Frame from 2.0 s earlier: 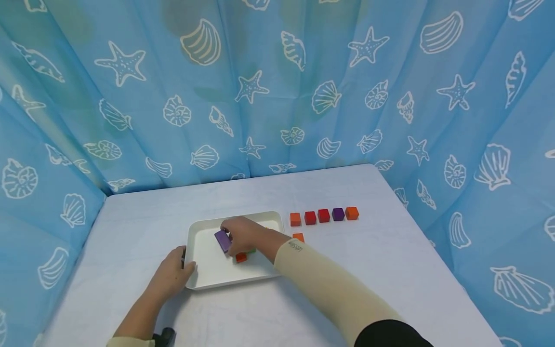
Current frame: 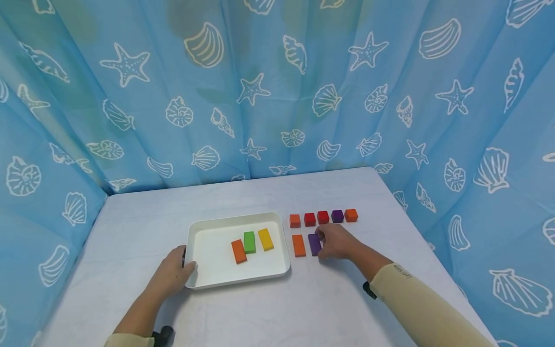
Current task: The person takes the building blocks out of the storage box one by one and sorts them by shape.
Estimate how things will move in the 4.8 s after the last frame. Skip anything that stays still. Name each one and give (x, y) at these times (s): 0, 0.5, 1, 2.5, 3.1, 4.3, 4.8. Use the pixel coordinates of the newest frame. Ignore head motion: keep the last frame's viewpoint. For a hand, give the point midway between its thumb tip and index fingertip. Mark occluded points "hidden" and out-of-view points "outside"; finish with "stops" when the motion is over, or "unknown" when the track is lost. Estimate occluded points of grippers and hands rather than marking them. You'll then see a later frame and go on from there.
orange rectangular block: (238, 252) (238, 252) (238, 252) (259, 237) (313, 228) (330, 243) (330, 244)
right hand: (318, 244) (309, 233) (258, 239) (264, 237) (315, 228) (331, 242) (327, 234)

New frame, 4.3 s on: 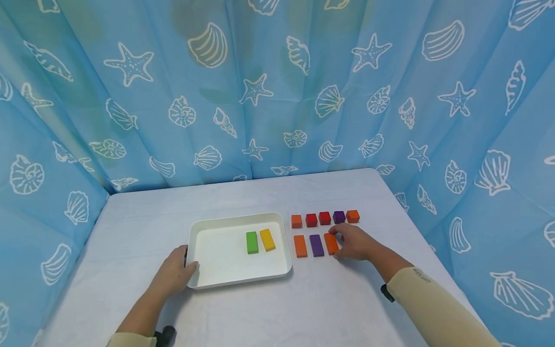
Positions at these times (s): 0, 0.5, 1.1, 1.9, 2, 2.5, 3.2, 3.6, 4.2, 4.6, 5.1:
green rectangular block: (252, 242) (252, 242) (252, 242) (252, 243) (252, 243) (272, 231) (333, 234) (348, 242) stops
right hand: (332, 243) (328, 235) (271, 229) (257, 241) (257, 240) (276, 230) (334, 234) (348, 241) (347, 242) (347, 242) (334, 230)

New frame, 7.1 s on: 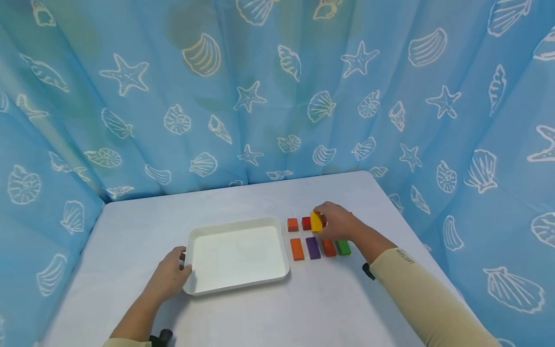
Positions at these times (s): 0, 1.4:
yellow rectangular block: (317, 223) (355, 241)
right hand: (316, 225) (355, 240)

